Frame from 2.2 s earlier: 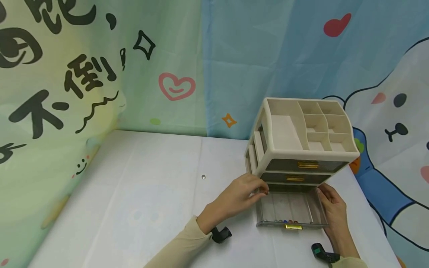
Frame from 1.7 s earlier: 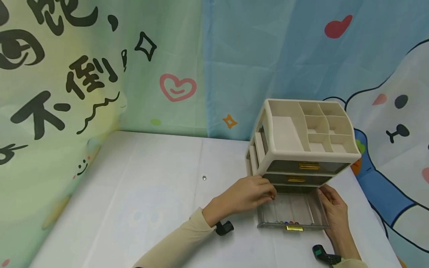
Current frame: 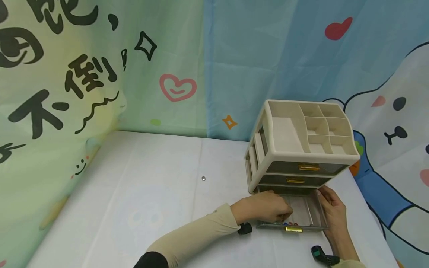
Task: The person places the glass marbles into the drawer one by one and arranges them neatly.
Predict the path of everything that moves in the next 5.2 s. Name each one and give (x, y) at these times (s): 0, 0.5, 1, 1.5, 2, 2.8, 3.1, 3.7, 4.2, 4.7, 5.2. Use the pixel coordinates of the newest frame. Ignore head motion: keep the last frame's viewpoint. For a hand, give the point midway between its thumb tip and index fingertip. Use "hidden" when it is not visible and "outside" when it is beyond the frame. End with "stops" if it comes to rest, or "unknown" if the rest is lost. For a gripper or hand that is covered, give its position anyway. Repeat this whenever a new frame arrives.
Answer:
left hand: (286, 217) (285, 217) (286, 218) (287, 209) (275, 199) (246, 187) (238, 183) (221, 179) (210, 177) stops

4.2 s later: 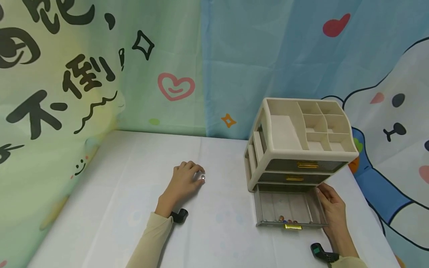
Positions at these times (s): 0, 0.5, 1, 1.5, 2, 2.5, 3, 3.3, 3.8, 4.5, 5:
clear glass marble: (202, 176) (202, 177) (202, 177) (202, 174) (209, 175) (224, 182) (237, 192) (247, 198) (261, 203) (275, 210) (275, 214)
left hand: (210, 175) (209, 176) (209, 177) (208, 173) (215, 175) (229, 182) (242, 191) (252, 197) (265, 204) (279, 208) (279, 215)

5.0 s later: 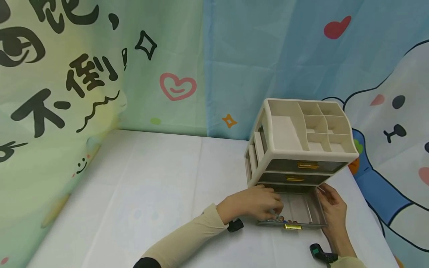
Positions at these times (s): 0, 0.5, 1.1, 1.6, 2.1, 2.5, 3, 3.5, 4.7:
clear glass marble: (275, 214) (275, 217) (279, 218) (282, 218) (282, 218) (282, 218) (282, 218) (282, 218) (282, 214)
left hand: (279, 215) (276, 217) (275, 217) (285, 212) (292, 210) (295, 211) (300, 225) (299, 238) (292, 219)

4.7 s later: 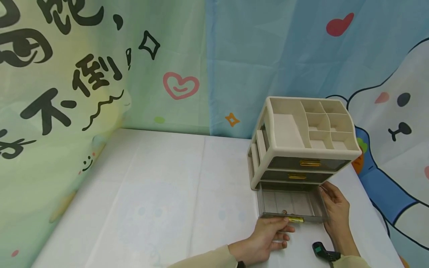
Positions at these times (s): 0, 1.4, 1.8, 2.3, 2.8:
translucent gray drawer with gold handle: (291, 202) (288, 192) (286, 188) stops
left hand: (294, 217) (289, 198) (287, 191) (286, 187) (285, 186)

